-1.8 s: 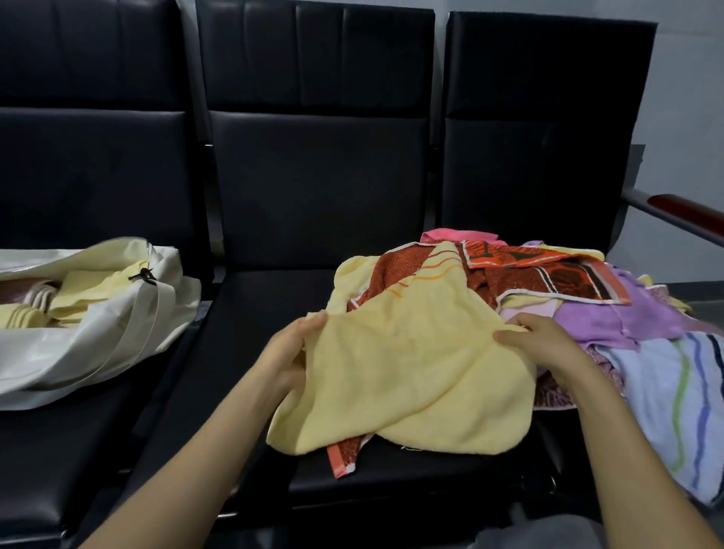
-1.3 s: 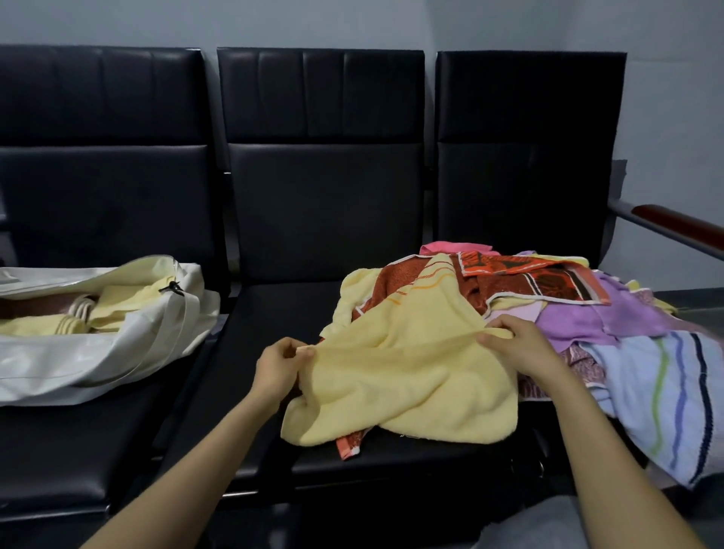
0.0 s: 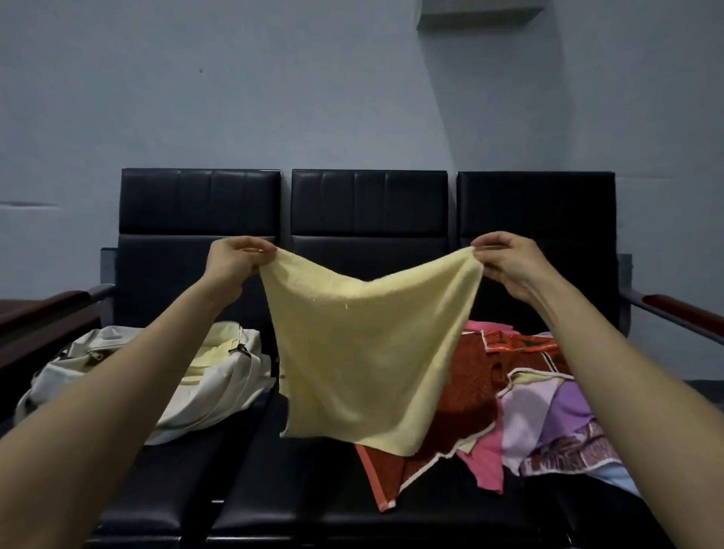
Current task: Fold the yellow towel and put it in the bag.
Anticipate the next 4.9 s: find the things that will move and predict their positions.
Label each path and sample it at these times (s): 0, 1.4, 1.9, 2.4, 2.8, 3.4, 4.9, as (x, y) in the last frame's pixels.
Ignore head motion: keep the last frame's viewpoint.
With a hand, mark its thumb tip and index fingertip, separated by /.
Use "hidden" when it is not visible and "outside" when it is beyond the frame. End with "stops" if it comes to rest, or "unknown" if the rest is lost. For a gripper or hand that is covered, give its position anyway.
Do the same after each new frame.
yellow towel with orange and red stripes: (364, 357) (368, 357) (366, 339) (366, 311) (362, 336) (371, 405) (383, 429)
left hand: (276, 253)/(276, 249) (261, 272)/(268, 262) (252, 215)/(252, 218) (279, 260)/(275, 251) (263, 258)/(263, 255) (291, 355)/(285, 354) (336, 390)/(332, 379)
right hand: (472, 256)/(470, 245) (468, 287)/(459, 277) (479, 221)/(478, 232) (453, 266)/(456, 256) (466, 250)/(465, 250) (447, 343)/(444, 339) (410, 443)/(390, 424)

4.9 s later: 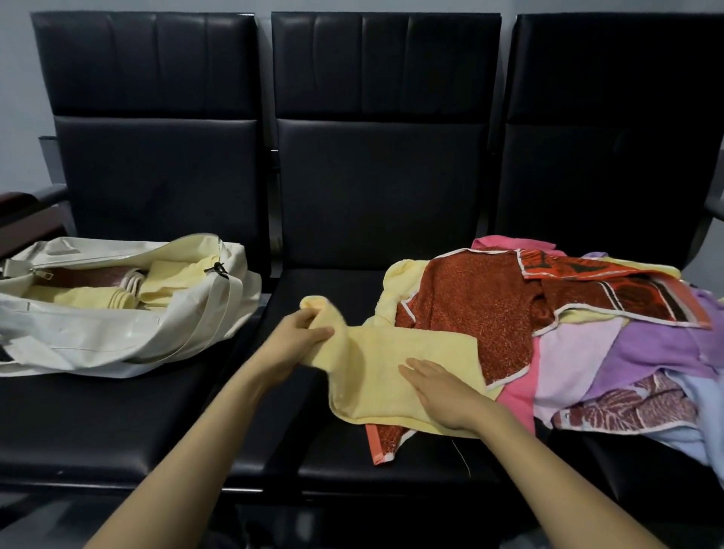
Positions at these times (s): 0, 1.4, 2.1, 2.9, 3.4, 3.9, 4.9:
yellow towel with orange and red stripes: (390, 371) (436, 378) (427, 324) (411, 333) (398, 339) (335, 333) (152, 273)
left hand: (332, 327)/(328, 312) (418, 355)/(410, 351) (412, 288)/(412, 285) (377, 353)/(376, 296) (357, 347)/(351, 326) (296, 316)/(290, 306) (132, 283)/(135, 274)
right hand: (422, 386)/(399, 361) (474, 368)/(462, 342) (457, 317)/(432, 319) (445, 357)/(446, 310) (434, 349)/(438, 326) (377, 320)/(379, 307) (189, 275)/(177, 271)

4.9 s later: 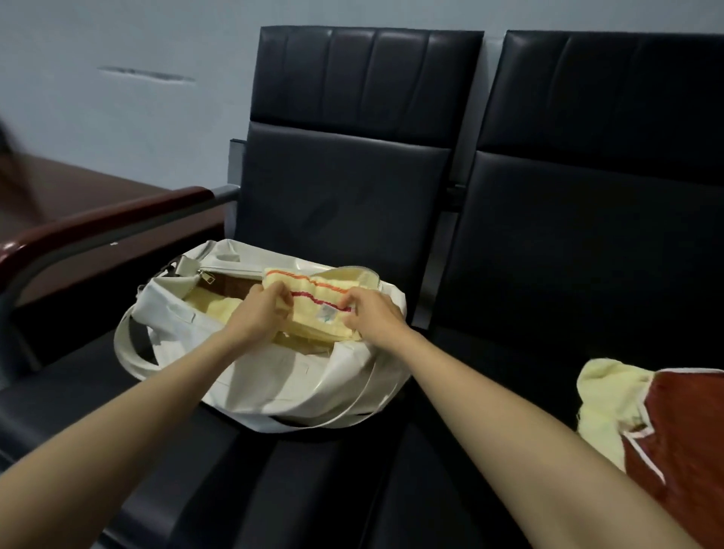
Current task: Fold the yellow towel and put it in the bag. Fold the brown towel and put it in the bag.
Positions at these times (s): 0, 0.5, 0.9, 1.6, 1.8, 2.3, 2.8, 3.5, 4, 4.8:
yellow towel with orange and red stripes: (311, 306) (327, 343) (329, 327) (322, 322) (314, 325) stops
brown towel with orange leaf pattern: (690, 436) (690, 436) (690, 436) (690, 436) (690, 436) (690, 436) (690, 436) (660, 445) (651, 451) (666, 447)
left hand: (287, 311)/(292, 302) (292, 341)/(294, 345) (302, 322)/(301, 325) (338, 369)/(345, 342) (344, 357)/(340, 353) (390, 338)/(389, 340) outside outside/(639, 513) outside (567, 510)/(559, 531)
right hand: (348, 318)/(336, 309) (352, 352)/(361, 338) (367, 323)/(359, 325) (381, 337)/(377, 350) (400, 351)/(386, 360) (465, 362)/(448, 354) outside outside outside outside

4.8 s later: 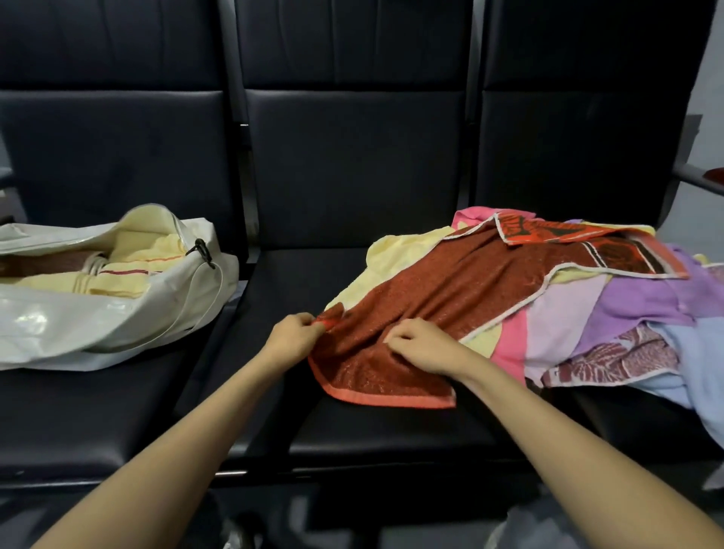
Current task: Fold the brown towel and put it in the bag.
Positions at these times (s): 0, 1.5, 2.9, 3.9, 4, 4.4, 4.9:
brown towel with orange leaf pattern: (452, 289) (392, 311) (418, 317) (413, 324) (409, 324) (403, 325) (389, 329)
left hand: (325, 321)/(322, 335) (250, 328)/(242, 333) (324, 372)/(322, 338) (342, 312)/(332, 312) (343, 305)/(330, 307) (341, 299)/(349, 292) (313, 279)/(342, 259)
right hand: (391, 340)/(394, 355) (345, 386)/(351, 381) (421, 405)/(428, 396) (437, 321)/(443, 323) (430, 326)/(432, 316) (463, 311)/(458, 304) (551, 267)/(530, 245)

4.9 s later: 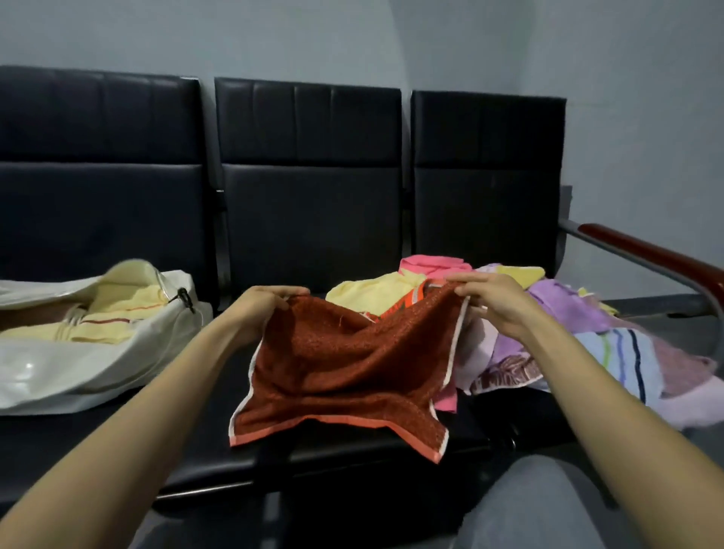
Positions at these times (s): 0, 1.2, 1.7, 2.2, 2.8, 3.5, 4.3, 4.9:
brown towel with orange leaf pattern: (351, 362) (338, 294) (312, 226) (321, 247) (322, 339) (316, 328) (322, 252) (322, 329)
left hand: (286, 313)/(309, 296) (188, 189)/(182, 168) (195, 137)/(193, 121) (172, 146)/(174, 139) (232, 288)/(231, 290) (214, 252)/(212, 254) (119, 121)/(109, 87) (212, 257)/(206, 239)
right hand: (456, 296)/(441, 281) (448, 183)/(452, 165) (424, 151)/(423, 143) (446, 125)/(436, 124) (404, 266)/(398, 266) (411, 234)/(401, 230) (459, 125)/(446, 125) (402, 244)/(399, 239)

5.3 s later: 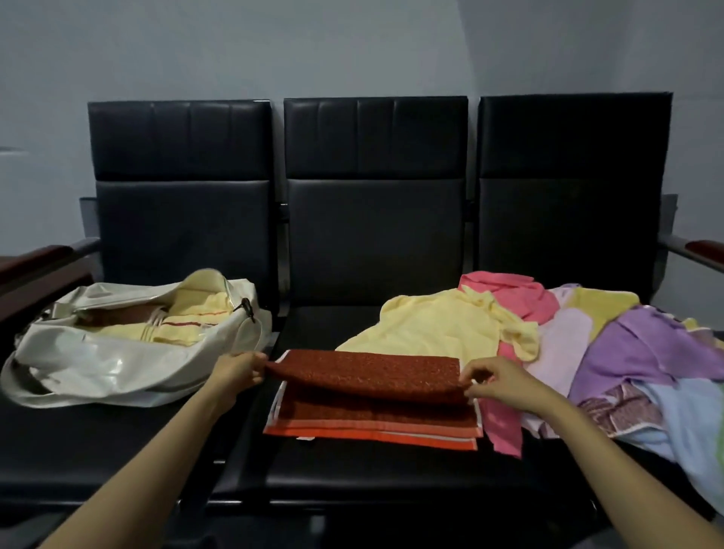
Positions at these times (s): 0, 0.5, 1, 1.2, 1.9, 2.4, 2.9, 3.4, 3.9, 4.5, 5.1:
brown towel with orange leaf pattern: (373, 394) (370, 399) (370, 390) (370, 395) (367, 398) (370, 389) (403, 385) (402, 395) (398, 372) (382, 374) (381, 358)
left hand: (263, 365)/(268, 361) (273, 400)/(273, 399) (270, 374)/(271, 370) (272, 413)/(268, 402) (293, 413)/(279, 412) (332, 361)/(330, 315) (429, 403)/(424, 375) (378, 380)/(369, 385) (389, 353)/(394, 351) (346, 358)/(334, 330) (348, 383)/(350, 325)
right hand: (468, 397)/(461, 390) (473, 384)/(464, 381) (467, 380)/(461, 377) (479, 427)/(466, 427) (399, 410)/(389, 389) (370, 403)/(361, 385) (426, 367)/(425, 373) (433, 374)/(444, 369) (420, 340)/(424, 363) (416, 361)/(410, 342) (416, 378)/(410, 331)

